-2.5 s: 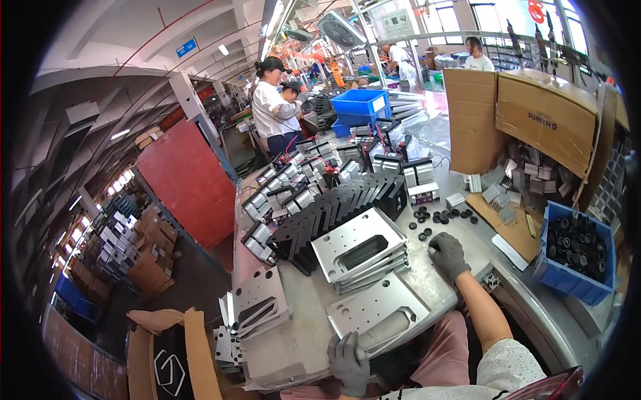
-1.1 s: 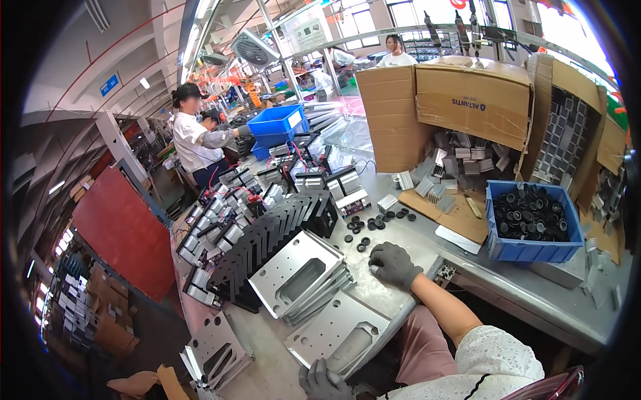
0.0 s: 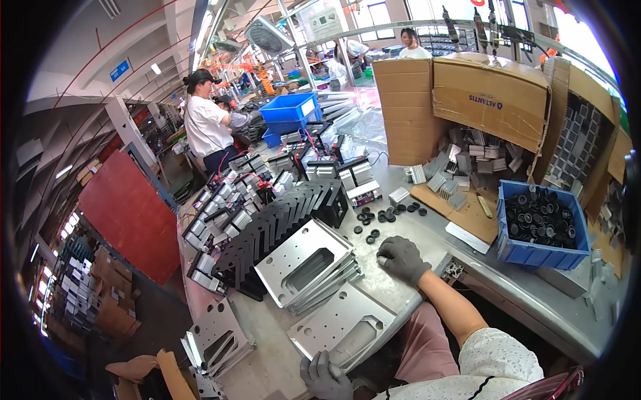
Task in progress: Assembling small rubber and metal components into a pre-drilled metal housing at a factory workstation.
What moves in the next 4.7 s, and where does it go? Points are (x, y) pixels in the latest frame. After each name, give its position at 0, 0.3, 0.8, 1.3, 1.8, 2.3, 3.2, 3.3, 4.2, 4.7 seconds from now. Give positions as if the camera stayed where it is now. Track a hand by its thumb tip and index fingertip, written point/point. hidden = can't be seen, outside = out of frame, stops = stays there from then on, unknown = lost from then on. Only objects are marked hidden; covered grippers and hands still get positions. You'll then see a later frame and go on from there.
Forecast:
left hand: (337, 363)/(325, 349) (337, 364)/(325, 349) (334, 363)/(325, 352) (324, 348)/(306, 337) (311, 343)/(299, 334) (309, 343)/(298, 336) (311, 355)/(303, 341) (311, 355)/(303, 342) (313, 349)/(302, 341) (313, 349)/(298, 338)

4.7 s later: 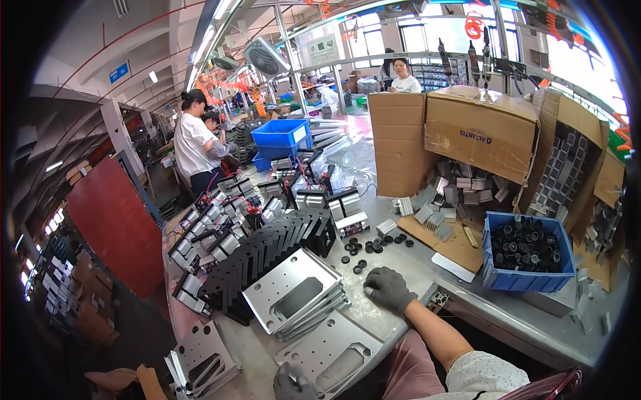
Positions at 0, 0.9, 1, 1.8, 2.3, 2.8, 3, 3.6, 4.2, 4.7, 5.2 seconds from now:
silver drilled metal housing plate: (330, 352) (342, 365) (345, 369) (354, 370) (352, 374) (362, 372) (359, 376) (343, 360) (341, 360) (330, 356) (328, 360)
black rubber grommet: hidden (339, 332) hidden hidden hidden (340, 355) (336, 359) (308, 352) (306, 355) (297, 354) (300, 359)
black rubber grommet: hidden hidden hidden hidden hidden hidden hidden hidden (364, 277) (350, 315) (341, 319)
left hand: (299, 374)/(284, 363) (315, 373)/(317, 349) (328, 364)/(327, 344) (343, 378)/(329, 357) (340, 382)/(331, 359) (339, 379)/(335, 357) (338, 381)/(335, 360) (314, 377)/(309, 358) (313, 379)/(300, 355) (307, 376)/(300, 357) (313, 381)/(302, 363)
right hand: (368, 289)/(369, 287) (345, 331)/(342, 322) (341, 341)/(337, 332) (335, 363)/(330, 349) (330, 362)/(326, 349) (336, 360)/(331, 347) (336, 366)/(331, 353) (372, 269)/(363, 257) (371, 278)/(371, 272) (354, 320)/(353, 309) (345, 324)/(342, 310)

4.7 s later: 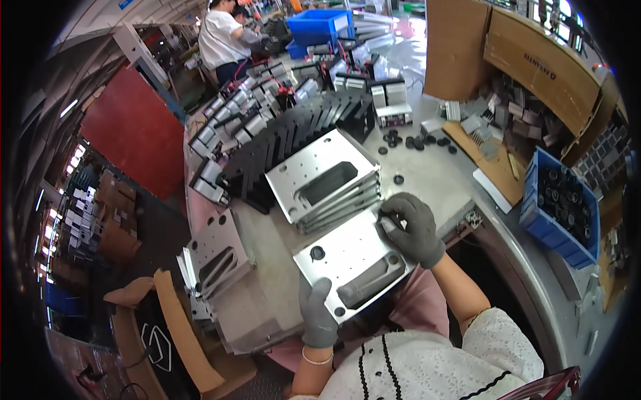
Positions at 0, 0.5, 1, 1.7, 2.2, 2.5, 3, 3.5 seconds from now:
silver drilled metal housing plate: (353, 260) (350, 264) (348, 282) (349, 279) (348, 275) (354, 284) (369, 265) (379, 299)
black rubber grommet: (317, 253) (320, 259) (310, 276) (320, 246) (353, 234) (367, 226) (361, 235) (391, 243)
black rubber grommet: (383, 215) (372, 218) (371, 240) (386, 248) (393, 279) (395, 279) (397, 280) (413, 299)
black rubber grommet: (399, 180) (399, 180) (399, 180) (399, 180) (397, 178) (323, 260) (326, 272) (336, 270)
left hand: (325, 281)/(320, 257) (330, 288)/(321, 264) (317, 304)/(309, 278) (280, 326)/(295, 271) (332, 293)/(319, 258) (347, 288)/(328, 254) (318, 289)/(307, 271) (351, 302)/(328, 265)
right hand: (386, 222)/(388, 208) (375, 225)/(375, 207) (367, 243)/(363, 224) (381, 247)/(379, 248) (394, 179)/(395, 175) (336, 268)/(332, 249) (318, 279)/(313, 263) (331, 277)/(324, 262)

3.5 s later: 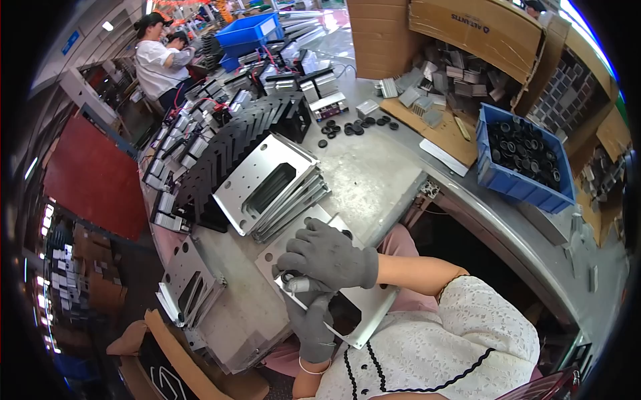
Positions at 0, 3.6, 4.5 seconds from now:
silver drilled metal housing plate: (349, 293) hidden (175, 279)
left hand: (322, 302)/(290, 270) (182, 336)/(166, 324) (322, 275)/(314, 253)
right hand: (292, 284)/(281, 271) (325, 153)/(328, 146) (326, 153)/(330, 144)

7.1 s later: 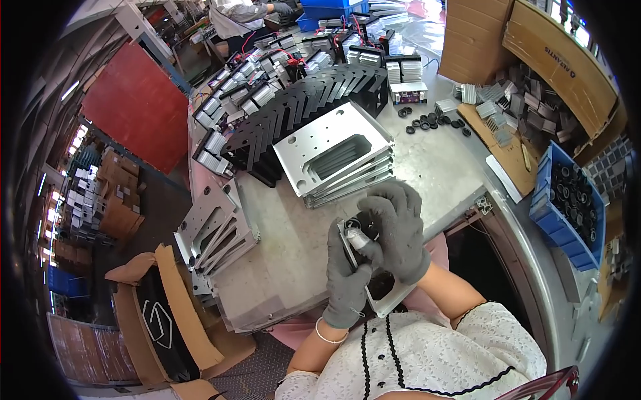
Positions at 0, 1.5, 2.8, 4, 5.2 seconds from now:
silver drilled metal housing plate: (379, 275) (336, 244) (356, 233) (362, 242) (363, 244)
black rubber grommet: (353, 225) (294, 266) hidden (340, 292) (339, 291)
left hand: (366, 268)/(340, 219) (285, 268)/(290, 250) (347, 331)/(344, 323) (334, 257)/(332, 243) (334, 258)/(338, 252)
right hand: (358, 219)/(368, 206) (398, 143)/(399, 126) (408, 228)/(407, 192) (399, 144)/(400, 140) (389, 186)/(385, 174)

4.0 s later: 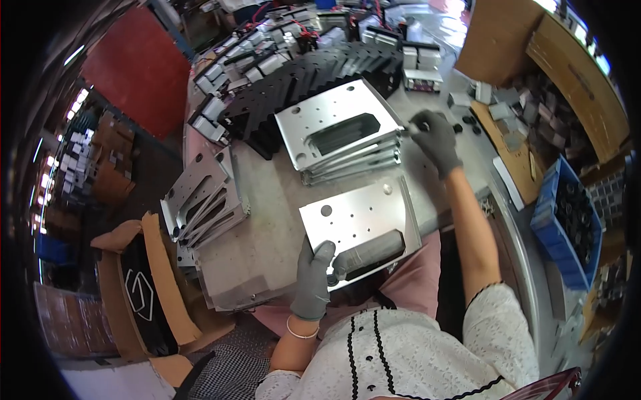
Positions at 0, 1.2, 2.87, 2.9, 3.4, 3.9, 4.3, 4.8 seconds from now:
silver drilled metal housing plate: (362, 230) (361, 232) (379, 248) (380, 243) (374, 243) (377, 235) (377, 243) (380, 244)
black rubber grommet: hidden (370, 177) hidden hidden hidden (349, 231) hidden hidden
left hand: (330, 242)/(329, 227) (329, 243)/(333, 237) (360, 260)/(352, 236) (359, 257)/(353, 234) (349, 265)/(332, 235) (350, 257)/(337, 231) (367, 256)/(344, 230) (369, 261)/(353, 229)
right hand: (410, 132)/(412, 128) (395, 174)/(392, 161) (363, 239)/(364, 220) (363, 234)/(364, 215) (344, 241)/(347, 221) (345, 240)/(347, 216) (365, 238)/(366, 215) (364, 239)/(365, 219)

